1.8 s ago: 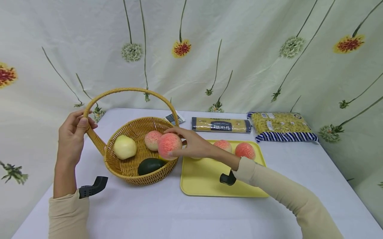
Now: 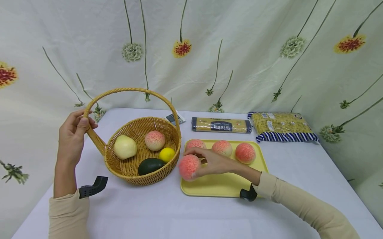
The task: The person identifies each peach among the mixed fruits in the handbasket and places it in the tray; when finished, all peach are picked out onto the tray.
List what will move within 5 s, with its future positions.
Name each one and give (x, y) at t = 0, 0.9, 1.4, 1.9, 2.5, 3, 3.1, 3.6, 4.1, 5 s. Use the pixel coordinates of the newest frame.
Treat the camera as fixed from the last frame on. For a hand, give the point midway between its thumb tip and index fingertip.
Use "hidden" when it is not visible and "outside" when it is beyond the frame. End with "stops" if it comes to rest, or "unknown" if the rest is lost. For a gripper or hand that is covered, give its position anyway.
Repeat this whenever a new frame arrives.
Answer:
pink-red peach: (190, 167) (195, 173) stops
right hand: (180, 165) (186, 171) (187, 169) (187, 169) (185, 170) (185, 169) (186, 168) (186, 166) (183, 158) (165, 150)

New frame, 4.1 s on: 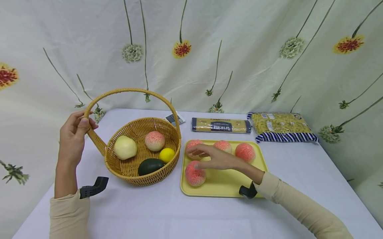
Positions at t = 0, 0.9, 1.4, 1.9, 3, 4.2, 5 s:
right hand: (183, 159) (165, 150) (154, 147) (145, 146) (140, 138) stops

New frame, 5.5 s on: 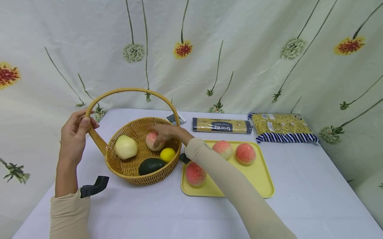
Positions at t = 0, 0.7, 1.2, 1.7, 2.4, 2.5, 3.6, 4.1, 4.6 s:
pale pink and cream peach: (156, 141) (154, 141) (152, 141) (150, 139) (150, 138) (149, 137) (153, 139) (164, 143) (174, 146)
right hand: (143, 137) (144, 139) (142, 139) (140, 136) (139, 135) (138, 134) (142, 136) (155, 139) (165, 142)

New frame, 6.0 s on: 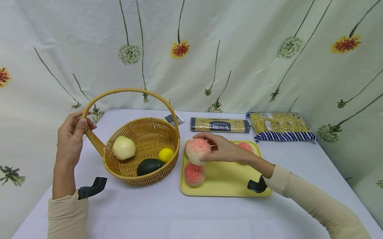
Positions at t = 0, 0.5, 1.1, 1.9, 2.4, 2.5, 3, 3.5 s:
pale pink and cream peach: (198, 151) (205, 152) (211, 157) (219, 162) (220, 166) (221, 167) (221, 171) (221, 171)
right hand: (189, 148) (196, 149) (202, 153) (209, 158) (211, 163) (211, 164) (212, 167) (212, 168)

